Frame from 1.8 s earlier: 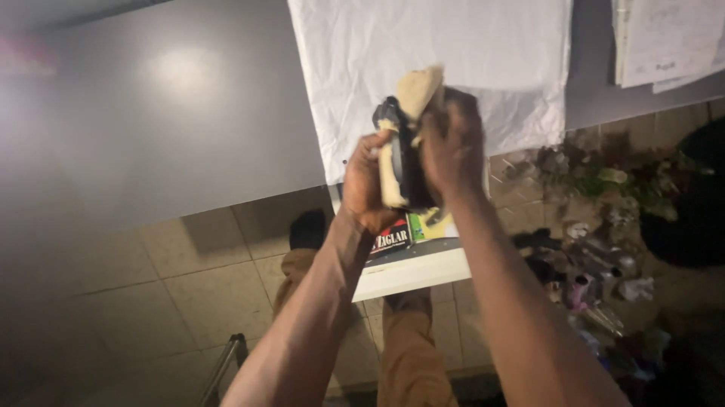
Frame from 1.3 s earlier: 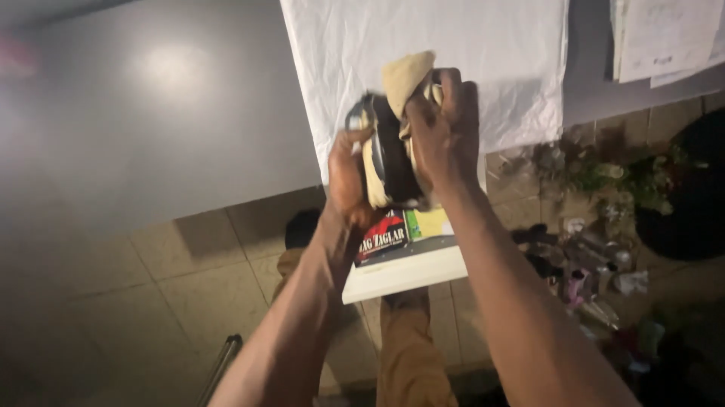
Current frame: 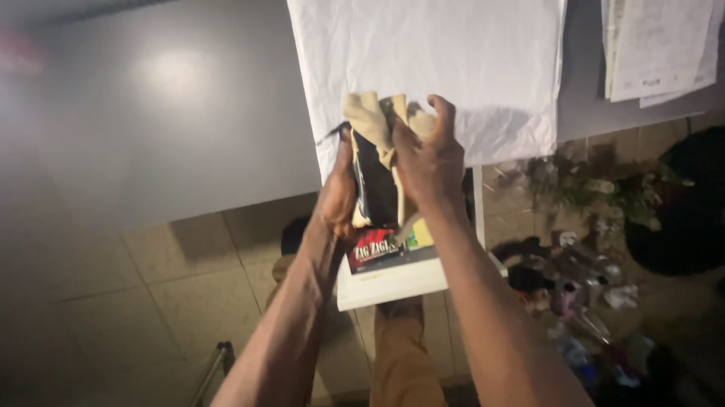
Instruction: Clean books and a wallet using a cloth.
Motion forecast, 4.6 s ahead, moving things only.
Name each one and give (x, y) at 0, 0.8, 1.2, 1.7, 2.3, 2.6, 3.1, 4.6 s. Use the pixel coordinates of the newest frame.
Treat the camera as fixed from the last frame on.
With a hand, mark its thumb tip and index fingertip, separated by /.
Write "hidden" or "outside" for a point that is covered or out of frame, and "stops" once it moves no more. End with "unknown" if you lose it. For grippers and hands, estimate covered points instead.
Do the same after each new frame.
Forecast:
worn black zip wallet: (377, 179) (387, 172) (369, 154) (367, 179) (354, 129) (362, 142) (377, 155) (388, 152)
beige cloth: (378, 122) (472, 141) (377, 180) (428, 131) (374, 162) (421, 138) (525, 73) (426, 86)
left hand: (340, 131)/(376, 125) (345, 124)/(398, 116) (345, 129)/(398, 125) (309, 147)/(375, 151) (346, 139)/(379, 149) (330, 139)/(359, 128) (380, 175)/(381, 138) (379, 172)/(363, 144)
right hand: (397, 122)/(441, 92) (455, 156)/(449, 160) (365, 200)/(423, 119) (440, 124)/(439, 105) (364, 192)/(396, 159) (438, 135)/(454, 129) (573, 49)/(588, 28) (424, 112)/(422, 112)

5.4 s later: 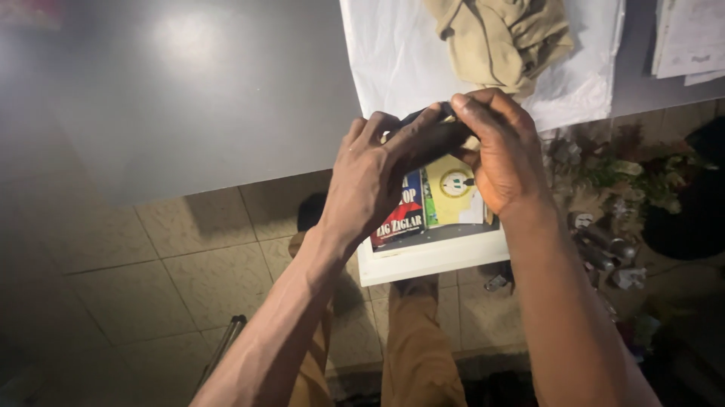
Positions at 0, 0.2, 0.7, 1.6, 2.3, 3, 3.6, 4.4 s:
worn black zip wallet: (431, 136) (431, 141) (406, 157) (399, 169) (399, 137) (411, 123) (405, 101) (423, 116)
beige cloth: (501, 38) (501, 38) (501, 38) (501, 38) (501, 38) (501, 38) (481, 44) (490, 117)
left hand: (407, 162)/(433, 99) (402, 171)/(429, 108) (386, 163)/(385, 117) (392, 133)/(414, 141) (365, 122)/(389, 115) (375, 109)/(388, 100) (398, 102)/(384, 85) (460, 108)/(463, 95)
right hand: (464, 102)/(465, 107) (461, 106)/(454, 107) (465, 133)/(454, 136) (453, 129)/(451, 114) (437, 155)/(441, 147) (454, 173)/(450, 164) (465, 69)/(532, 0) (474, 144)/(544, 114)

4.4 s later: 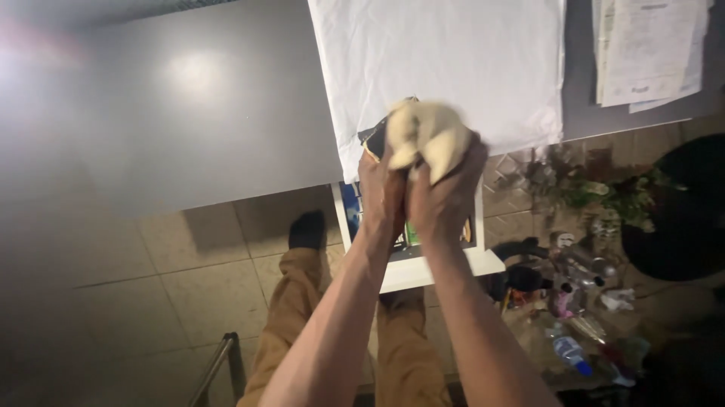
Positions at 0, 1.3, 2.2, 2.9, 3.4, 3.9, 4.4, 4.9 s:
worn black zip wallet: (379, 138) (431, 137) (490, 127) (478, 121) (489, 138) (483, 151) (490, 156) (518, 180)
beige cloth: (427, 136) (452, 89) (476, 145) (501, 159) (538, 185) (529, 178) (526, 174) (523, 175)
left hand: (406, 130)/(412, 121) (441, 134)/(450, 116) (470, 158)/(487, 140) (466, 131)/(485, 113) (471, 106)/(444, 44) (482, 157)/(485, 146) (482, 162)/(477, 154) (488, 190)/(484, 177)
right hand: (422, 159)/(474, 132) (462, 112)/(513, 97) (517, 114)/(521, 95) (527, 152)/(543, 140) (514, 182)/(561, 158) (513, 173)/(566, 162) (509, 152)/(549, 177) (587, 154)/(594, 136)

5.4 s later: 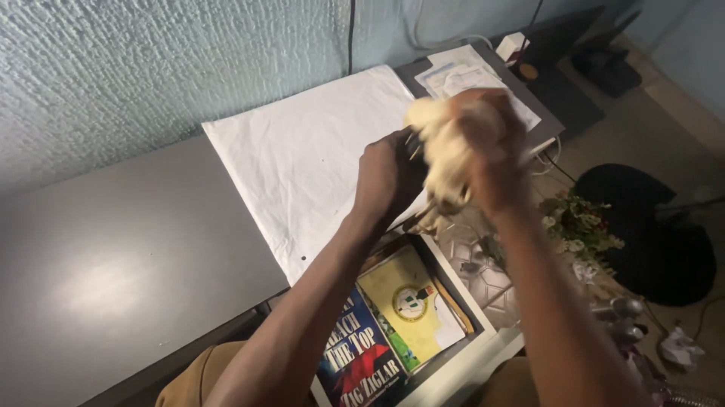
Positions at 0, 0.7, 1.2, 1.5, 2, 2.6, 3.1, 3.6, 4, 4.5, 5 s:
worn black zip wallet: (415, 149) (432, 138) (416, 155) (429, 149) (414, 154) hidden hidden (428, 142) (429, 143) (423, 127) (431, 128)
beige cloth: (446, 149) (428, 200) (460, 142) (465, 129) (444, 146) (420, 167) (441, 167) (468, 164) (469, 168) (483, 147) (535, 128)
left hand: (426, 157)/(417, 145) (435, 154)/(428, 127) (424, 157)/(422, 135) (425, 156)/(429, 134) (419, 154)/(417, 137) (412, 154)/(410, 139) (410, 151)/(411, 134) (418, 156)/(416, 135) (420, 155)/(419, 133) (438, 148)/(432, 120) (442, 147)/(439, 125)
right hand: (458, 116)/(460, 107) (449, 141)/(440, 135) (450, 136)/(464, 121) (450, 124)/(475, 100) (425, 147)/(451, 126) (400, 183)/(411, 146) (431, 163)/(435, 131) (457, 156)/(463, 122) (463, 157)/(469, 125) (487, 132)/(494, 106) (541, 98)/(552, 83)

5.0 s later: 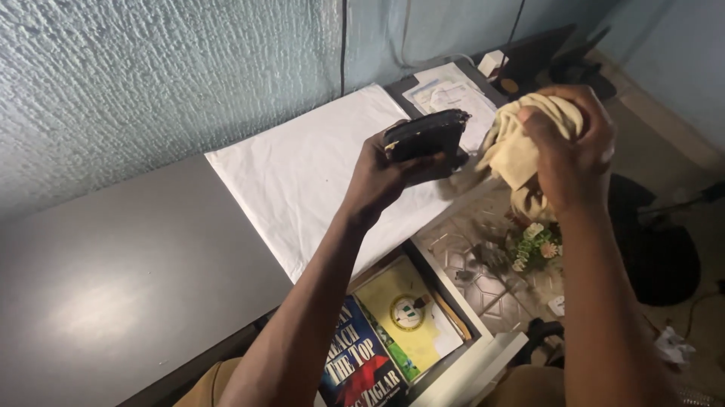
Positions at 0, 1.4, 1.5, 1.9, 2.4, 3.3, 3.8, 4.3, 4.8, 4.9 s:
worn black zip wallet: (426, 140) (430, 163) (427, 163) (429, 163) (421, 171) (430, 168) (427, 167) (429, 160) (439, 148) (437, 148)
beige cloth: (523, 141) (465, 194) (461, 195) (461, 194) (447, 201) (455, 193) (438, 217) (451, 208) (482, 180) (483, 175)
left hand: (437, 159)/(433, 138) (427, 186)/(424, 162) (430, 191)/(424, 158) (440, 180)/(423, 163) (424, 185)/(414, 177) (421, 182)/(418, 155) (417, 185)/(417, 160) (424, 173)/(401, 140) (423, 180)/(426, 155) (423, 179)/(430, 152)
right hand: (528, 113)/(538, 100) (458, 172)/(465, 149) (458, 171)/(460, 163) (458, 174)/(465, 149) (435, 179)/(434, 163) (462, 154)/(464, 137) (453, 174)/(448, 157) (469, 165)/(480, 148) (494, 140)/(502, 123) (493, 138)/(499, 124)

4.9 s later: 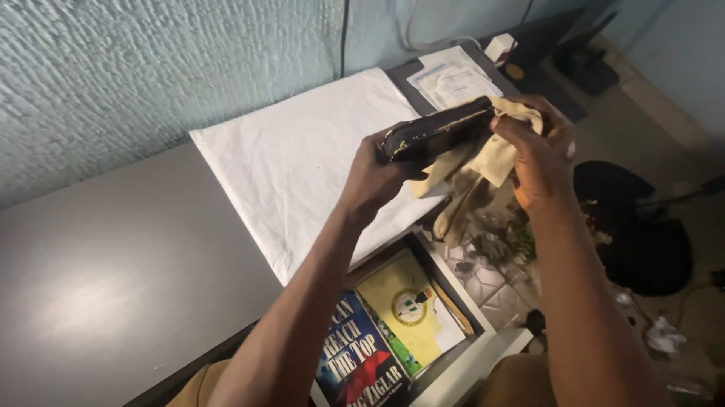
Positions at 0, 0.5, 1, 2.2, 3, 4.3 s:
worn black zip wallet: (437, 132) (444, 130) (435, 146) (396, 153) (421, 156) (449, 206)
beige cloth: (485, 161) (477, 164) (462, 181) (426, 199) (505, 181) (490, 163)
left hand: (422, 164)/(430, 136) (429, 152)/(436, 123) (412, 161)/(428, 127) (403, 157)/(412, 131) (399, 168)/(407, 159) (414, 221)/(423, 208)
right hand: (497, 122)/(503, 108) (506, 125)/(510, 119) (475, 140)/(482, 127) (408, 180)/(412, 162) (502, 156)/(495, 143) (483, 133)/(476, 118)

